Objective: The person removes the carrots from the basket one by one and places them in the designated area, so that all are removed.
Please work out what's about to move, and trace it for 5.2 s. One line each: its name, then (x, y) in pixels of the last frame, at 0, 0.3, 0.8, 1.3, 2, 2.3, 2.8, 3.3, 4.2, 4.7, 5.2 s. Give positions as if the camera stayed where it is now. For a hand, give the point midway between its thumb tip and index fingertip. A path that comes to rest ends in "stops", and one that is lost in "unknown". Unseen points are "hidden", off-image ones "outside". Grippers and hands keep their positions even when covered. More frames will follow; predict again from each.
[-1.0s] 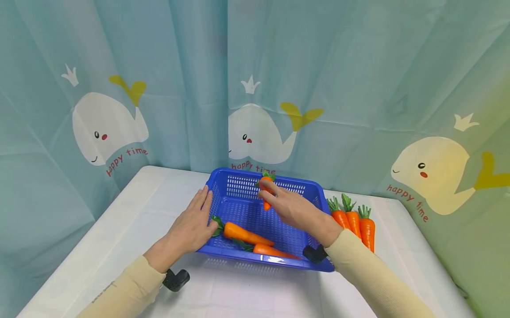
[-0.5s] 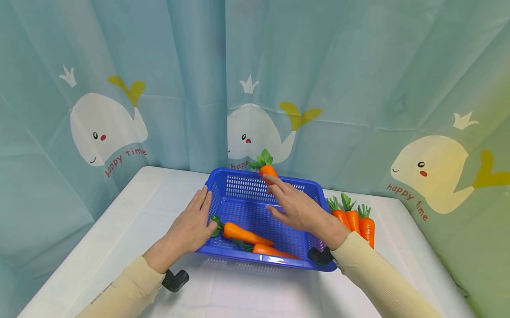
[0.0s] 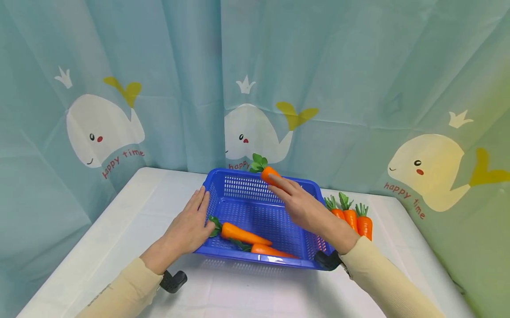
orange carrot with green leaves: (274, 179) (281, 179) (289, 188) (300, 196) (310, 197) (315, 196) (328, 196) (342, 200) (375, 210) (380, 218) (385, 226)
right hand: (277, 196) (284, 194) (294, 201) (304, 210) (315, 207) (320, 205) (332, 205) (347, 210) (378, 216) (384, 222) (392, 230)

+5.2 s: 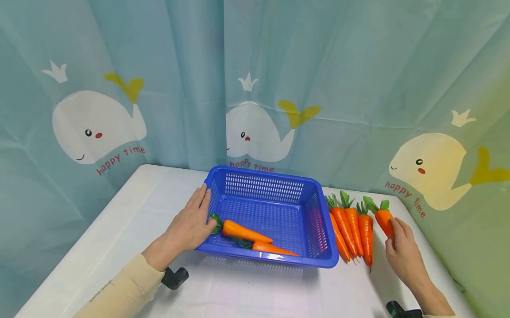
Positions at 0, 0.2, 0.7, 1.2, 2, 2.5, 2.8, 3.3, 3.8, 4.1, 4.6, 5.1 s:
orange carrot with green leaves: (386, 224) (387, 227) (384, 231) (382, 234) (383, 236) (384, 241) stops
right hand: (393, 228) (393, 230) (388, 236) (384, 238) (386, 233) (383, 219) (370, 205) (336, 197) (307, 195) (292, 196) (266, 203) (253, 212)

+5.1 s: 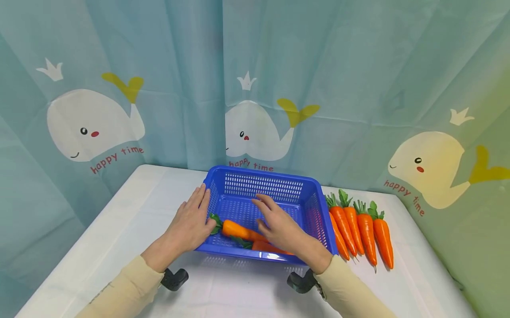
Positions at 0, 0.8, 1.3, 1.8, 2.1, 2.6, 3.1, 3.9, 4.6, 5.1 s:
orange carrot with green leaves: (241, 232) (241, 232) (241, 233) (243, 232) (243, 222) (248, 208) (261, 199) (281, 198) (295, 193) (306, 196)
right hand: (253, 212) (249, 227) (248, 237) (247, 233) (247, 224) (248, 214) (261, 213) (281, 204) (295, 202) (306, 208)

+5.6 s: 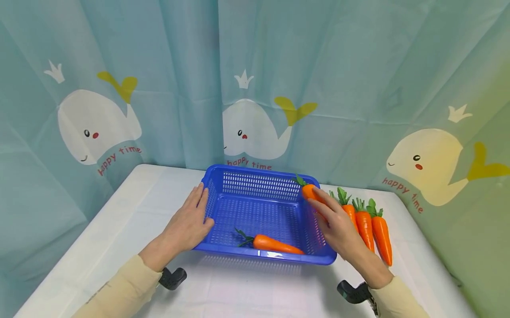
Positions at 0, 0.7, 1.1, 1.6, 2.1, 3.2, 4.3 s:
orange carrot with green leaves: (314, 197) (327, 199) (339, 200) (355, 204) (376, 210) (399, 229) (394, 235)
right hand: (312, 209) (330, 208) (342, 209) (357, 212) (378, 217) (402, 231) (397, 240)

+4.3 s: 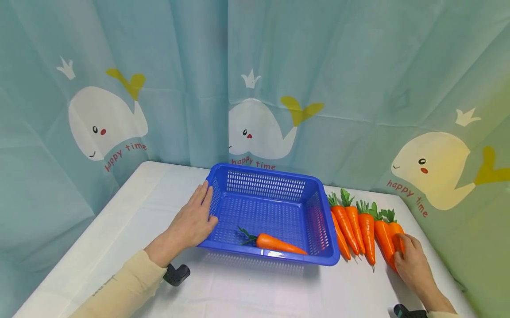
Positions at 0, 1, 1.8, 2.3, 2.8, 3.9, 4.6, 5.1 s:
orange carrot with green leaves: (276, 244) (276, 244) (276, 244) (276, 244) (276, 244) (275, 243) (274, 228) (276, 219)
right hand: (401, 243) (390, 222) (347, 209) (306, 211) (277, 218) (272, 242) (273, 226) (274, 217)

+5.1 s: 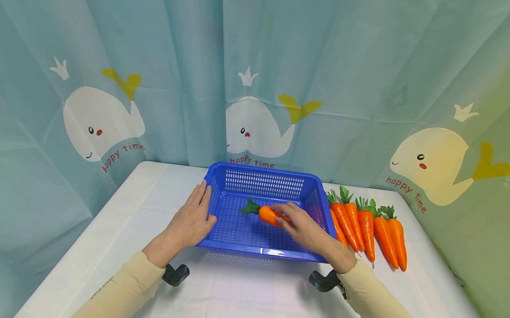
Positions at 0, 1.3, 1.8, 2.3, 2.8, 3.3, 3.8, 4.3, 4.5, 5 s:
orange carrot with green leaves: (275, 218) (287, 206) (297, 202) (312, 199) (321, 197) (336, 199) (354, 216) (349, 239) (348, 248) (345, 262)
right hand: (273, 215) (286, 209) (296, 206) (312, 201) (323, 200) (338, 202) (355, 219) (347, 240) (344, 247) (338, 256)

